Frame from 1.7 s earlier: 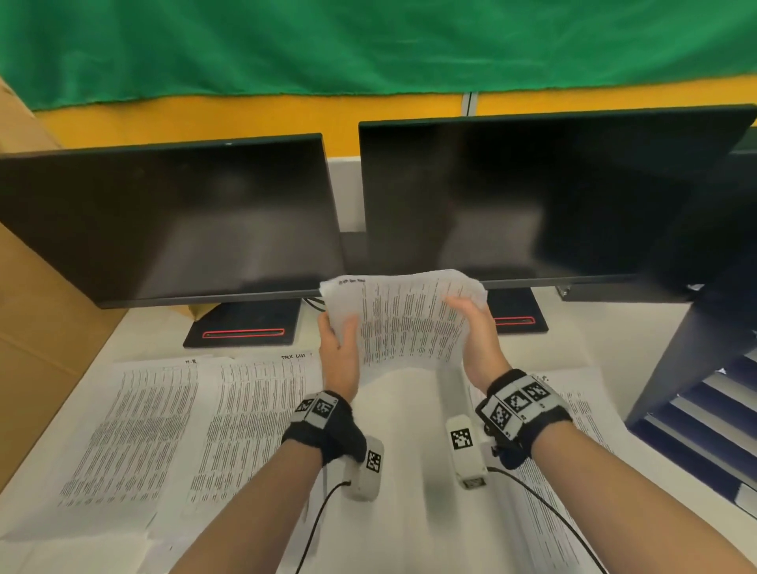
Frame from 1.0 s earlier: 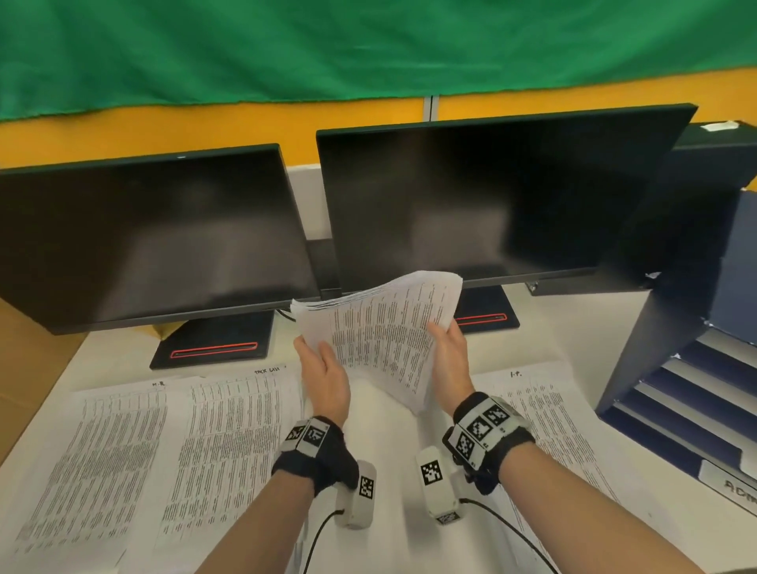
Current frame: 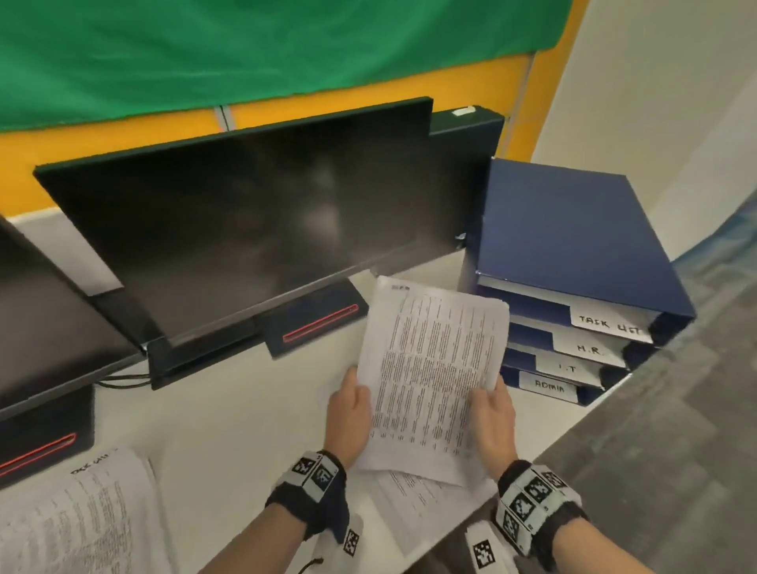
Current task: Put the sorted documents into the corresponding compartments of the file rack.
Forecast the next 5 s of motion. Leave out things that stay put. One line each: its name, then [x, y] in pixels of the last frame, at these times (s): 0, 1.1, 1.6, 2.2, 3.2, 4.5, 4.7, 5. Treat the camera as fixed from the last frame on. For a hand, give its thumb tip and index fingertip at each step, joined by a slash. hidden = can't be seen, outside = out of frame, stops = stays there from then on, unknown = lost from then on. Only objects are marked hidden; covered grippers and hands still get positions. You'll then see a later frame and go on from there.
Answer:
stack of printed sheets headed ADMIN: [432, 379] [516, 427] [522, 392] hidden hidden hidden hidden hidden
stack of printed sheets headed I.T.: [416, 495] [416, 495] [416, 495] [416, 495] [388, 400] [462, 431] [508, 442] [532, 404]
left hand: [358, 382]/[375, 373] [468, 439]/[481, 429] [480, 402]/[473, 384] [381, 390]/[383, 400] [336, 375]/[321, 393] [398, 408]/[404, 398] [441, 415]/[452, 399] [473, 414]/[472, 400]
right hand: [474, 388]/[469, 363] [568, 435]/[563, 433] [551, 428]/[527, 433] [505, 371]/[497, 369] [432, 379]/[420, 364] [500, 430]/[498, 414] [551, 449]/[547, 440] [579, 403]/[576, 400]

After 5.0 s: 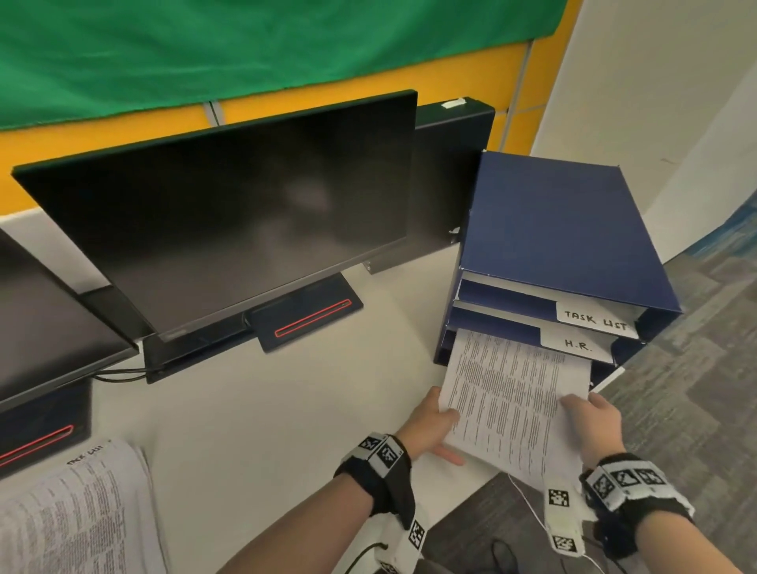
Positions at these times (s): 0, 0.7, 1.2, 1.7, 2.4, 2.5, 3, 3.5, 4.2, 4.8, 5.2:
stack of printed sheets headed I.T.: [515, 400] [518, 352] hidden hidden hidden hidden hidden hidden hidden hidden hidden
stack of printed sheets headed TASK LIST: [73, 521] [73, 521] outside [164, 503] [257, 451] [254, 446] [180, 374] [173, 391] [359, 389] [524, 396] [541, 357]
left hand: [459, 409]/[459, 395] [434, 360]/[430, 359] [168, 459]/[123, 461] [238, 433]/[204, 455] [226, 439]/[212, 451] [220, 433]/[220, 435] [218, 361]/[199, 352] [207, 366]/[193, 358] [314, 364]/[321, 356] [449, 357]/[461, 347] [472, 345]/[476, 327]
right hand: [567, 399]/[564, 396] [533, 352]/[528, 353] [388, 399]/[374, 399] [305, 418]/[304, 425] [323, 406]/[328, 410] [324, 400]/[328, 394] [279, 332]/[285, 311] [304, 317]/[299, 289] [425, 368]/[421, 344] [591, 375]/[587, 360] [625, 344]/[601, 346]

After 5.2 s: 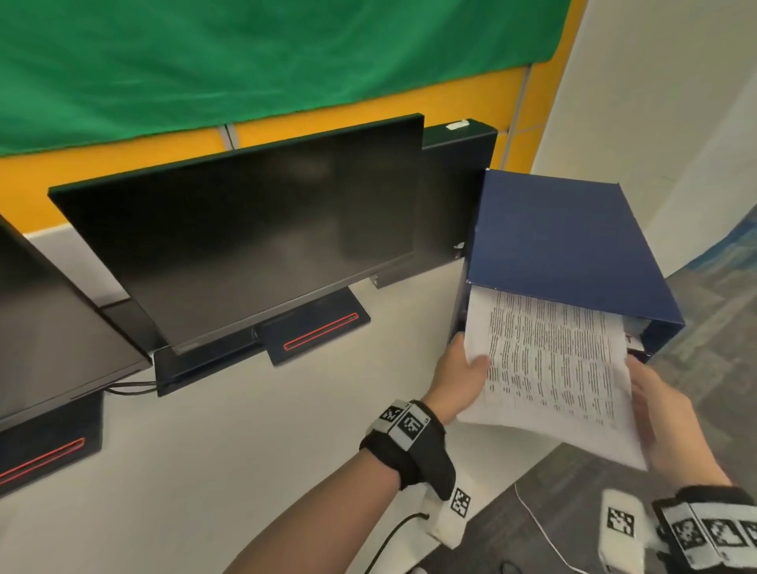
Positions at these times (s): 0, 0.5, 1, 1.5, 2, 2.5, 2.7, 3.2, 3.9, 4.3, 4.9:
stack of printed sheets headed TASK LIST: [550, 367] [562, 330] hidden hidden hidden hidden hidden hidden hidden hidden hidden
stack of printed sheets headed H.R.: outside outside outside outside [121, 534] [234, 480] [244, 482] [167, 379] [214, 365] [330, 373] [498, 459]
left hand: [480, 357]/[483, 339] [468, 322]/[469, 328] [281, 411]/[288, 413] outside [228, 477]/[206, 489] [171, 489]/[154, 500] [197, 474]/[187, 489] [154, 393]/[141, 378] [191, 387]/[184, 370] [279, 368]/[283, 357] [439, 414]/[450, 402]
right hand: [631, 356]/[608, 358] [551, 347]/[552, 343] [442, 329]/[426, 324] [235, 482]/[229, 493] [256, 443]/[251, 447] [295, 429]/[302, 429] [302, 435]/[307, 431] [254, 349]/[253, 349] [286, 341]/[275, 325] [393, 353]/[386, 334] [554, 463]/[545, 446]

